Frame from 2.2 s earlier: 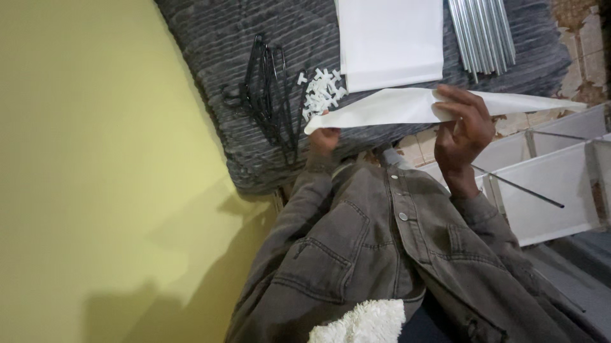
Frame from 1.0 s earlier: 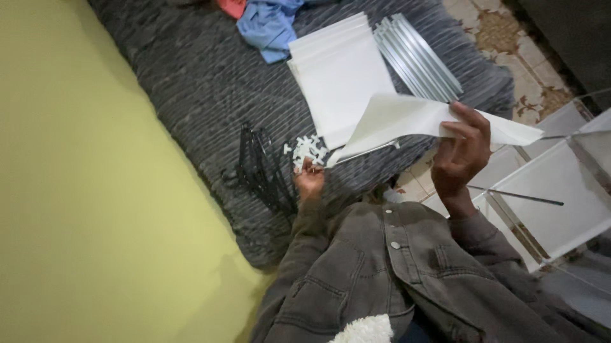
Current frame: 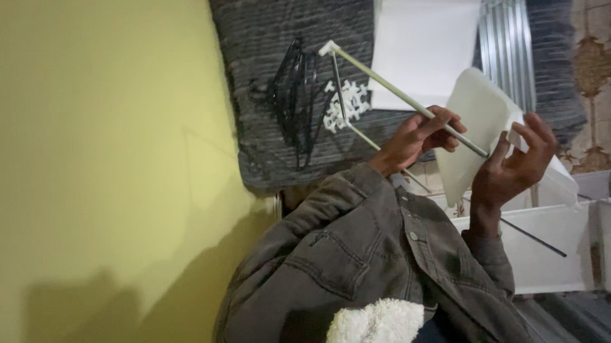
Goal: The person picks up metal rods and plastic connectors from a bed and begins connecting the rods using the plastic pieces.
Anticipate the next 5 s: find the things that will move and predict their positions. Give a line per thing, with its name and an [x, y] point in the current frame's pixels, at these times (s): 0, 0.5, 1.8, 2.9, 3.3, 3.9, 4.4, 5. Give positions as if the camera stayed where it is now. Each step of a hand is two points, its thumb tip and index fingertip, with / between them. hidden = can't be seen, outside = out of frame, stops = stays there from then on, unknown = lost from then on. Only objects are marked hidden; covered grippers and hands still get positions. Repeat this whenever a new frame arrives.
white fabric shelf panel: [482, 129] [433, 120] [427, 115] [407, 121] [407, 124] [401, 119] [431, 99] [424, 72]
metal rod frame with white connectors: [339, 88] [261, 101] [280, 110] stops
single metal rod: [411, 102] [344, 102] [328, 158] stops
left hand: [442, 114]/[455, 121] [385, 106]/[392, 111] [378, 105]/[389, 113] [378, 93]/[380, 91] [373, 108]/[378, 102] [381, 104]/[385, 105] [409, 97]/[407, 115] [398, 90]/[397, 94]
right hand: [504, 137]/[513, 127] [466, 131]/[465, 126] [481, 133]/[466, 123] [441, 148]/[450, 132] [456, 145]/[455, 134] [463, 129]/[461, 119] [490, 97]/[474, 97] [490, 53]/[488, 59]

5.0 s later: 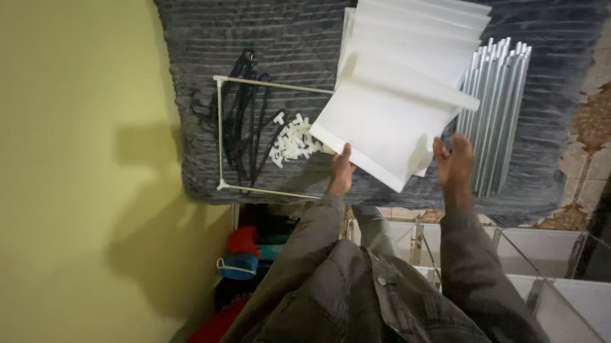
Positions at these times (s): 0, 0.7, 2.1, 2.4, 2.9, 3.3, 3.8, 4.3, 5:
white fabric shelf panel: [387, 124] [404, 92] [402, 86] stops
metal rod frame with white connectors: [221, 132] [221, 132] [241, 137] [228, 134] [209, 155] [191, 158] [172, 240] [209, 251] [311, 242]
single metal rod: [277, 192] [277, 192] [270, 190] [261, 190] [272, 208] [264, 217] [263, 277] outside outside
left hand: [347, 148]/[349, 145] [366, 155]/[369, 155] [267, 193]/[273, 191] [258, 194]/[266, 192] [263, 208]/[267, 208] [236, 234]/[245, 228] [220, 323]/[243, 314] outside [292, 330]/outside
right hand: [454, 134]/[452, 139] [419, 163]/[420, 162] [297, 194]/[293, 196] [294, 195]/[291, 199] [293, 205]/[295, 215] [307, 215]/[309, 205] [323, 274]/[334, 250] outside outside

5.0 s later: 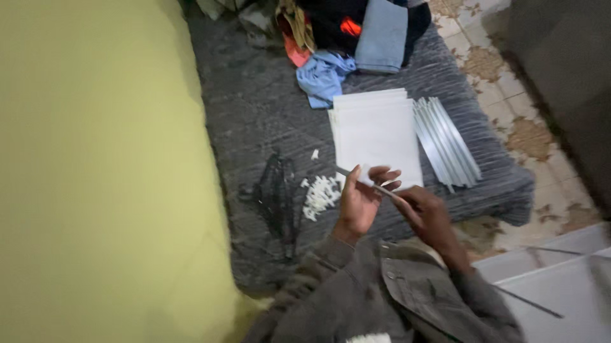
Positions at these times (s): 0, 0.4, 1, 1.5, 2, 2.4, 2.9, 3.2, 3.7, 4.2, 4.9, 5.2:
metal rod frame with white connectors: [351, 176] [366, 160] [371, 181] [368, 172] [362, 167] [360, 165] [369, 157] [365, 159] [357, 163] [350, 164] [349, 159] [338, 161]
single metal rod: [406, 204] [429, 217] [467, 238] [461, 236] [452, 234] [451, 235] [451, 243] [447, 242] [445, 242] [444, 241] [447, 247] [428, 247]
left hand: [356, 169]/[385, 170] [393, 174]/[426, 184] [385, 179]/[411, 180] [379, 181]/[403, 182] [371, 183]/[386, 190] [370, 184]/[382, 195] [374, 192]/[381, 208] [370, 197]/[375, 216] [366, 206]/[372, 220] [359, 203]/[367, 220] [351, 205]/[347, 223] [342, 207]/[341, 223]
right hand: [394, 202]/[396, 198] [408, 201]/[404, 194] [411, 204]/[410, 193] [405, 203]/[402, 190] [395, 208]/[391, 193] [394, 208]/[390, 201] [393, 222]/[391, 218] [387, 227]/[388, 225] [387, 231]/[384, 233] [380, 230]/[384, 235] [373, 235]/[388, 243] [385, 227]/[388, 216]

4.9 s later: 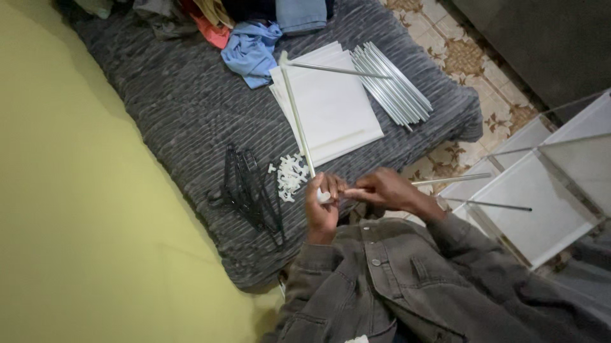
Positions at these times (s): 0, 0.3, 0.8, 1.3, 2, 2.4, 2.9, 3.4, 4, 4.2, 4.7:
metal rod frame with white connectors: [301, 131] [290, 137] [289, 139] [311, 119] [357, 75] [353, 82] [364, 75] [372, 77] [327, 100] [300, 121] [300, 121]
single metal rod: [420, 183] [403, 189] [395, 176] [422, 146] [411, 96] [398, 89] [395, 88] [395, 79] hidden hidden hidden
left hand: [318, 176]/[321, 195] [310, 181]/[315, 197] [318, 185]/[327, 198] [335, 162]/[342, 177] [383, 116]/[392, 127] [384, 125]/[396, 130] [395, 111]/[403, 122] [398, 115]/[407, 125] [348, 132]/[364, 145] [320, 155]/[337, 166] [316, 163]/[328, 183]
right hand: [349, 197]/[366, 199] [358, 186]/[357, 174] [384, 175]/[383, 167] [441, 149]/[437, 144] [449, 129]/[440, 129] [431, 123]/[428, 126] [433, 119]/[427, 121] [421, 124]/[420, 125] [379, 123]/[366, 135] [350, 156]/[341, 158] [335, 192]/[334, 161]

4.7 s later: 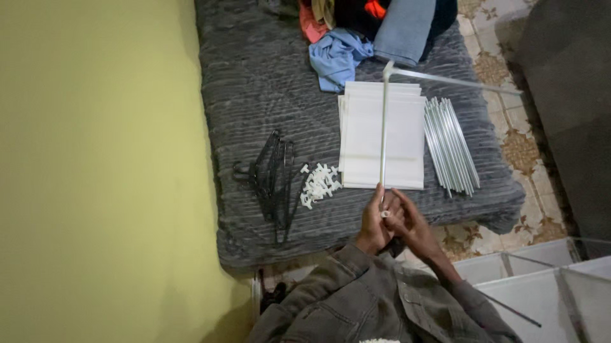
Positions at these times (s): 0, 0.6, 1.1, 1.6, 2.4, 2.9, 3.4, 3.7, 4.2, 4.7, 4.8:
metal rod frame with white connectors: [384, 141] [462, 156] [554, 170] [596, 215] [593, 219] [606, 220] [607, 234] [597, 241] [603, 246] [605, 238] [608, 246]
left hand: [379, 185]/[382, 209] [427, 202]/[429, 222] [464, 209]/[463, 227] [492, 231]/[488, 222] [519, 250]/[500, 253] [517, 234]/[505, 251] [507, 248]/[523, 222] [501, 223]/[524, 212] [524, 245]/[510, 242] [532, 238]/[531, 226] [527, 245]/[531, 230]
right hand: [387, 221]/[395, 191] [435, 200]/[416, 197] [480, 208]/[465, 199] [537, 215]/[522, 217] [552, 213]/[547, 237] [564, 212]/[555, 234] [567, 216]/[556, 236] [568, 221]/[560, 228] [550, 226]/[544, 244] [570, 223]/[563, 230] [563, 225]/[555, 233]

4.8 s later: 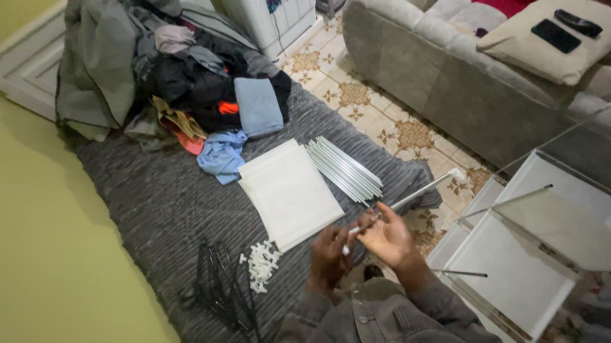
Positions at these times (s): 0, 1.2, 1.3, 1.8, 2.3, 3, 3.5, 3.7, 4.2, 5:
metal rod frame with white connectors: [403, 203] [416, 173] [420, 169] [422, 162] [401, 190] [415, 185] [398, 186] [396, 189] [399, 179] [411, 183]
left hand: [354, 238]/[350, 226] [358, 229]/[353, 240] [355, 227]/[353, 241] [350, 226]/[360, 243] [354, 244]/[342, 227] [350, 241]/[348, 261] [350, 250]/[330, 227] [350, 250]/[342, 231] [362, 246]/[351, 251] [359, 247]/[349, 232]
right hand: [380, 204]/[374, 214] [381, 187]/[387, 210] [379, 187]/[386, 212] [377, 187]/[385, 213] [382, 186]/[388, 206] [384, 197]/[390, 221] [374, 188]/[381, 210] [376, 189]/[383, 209] [375, 192]/[384, 213] [382, 191]/[388, 212]

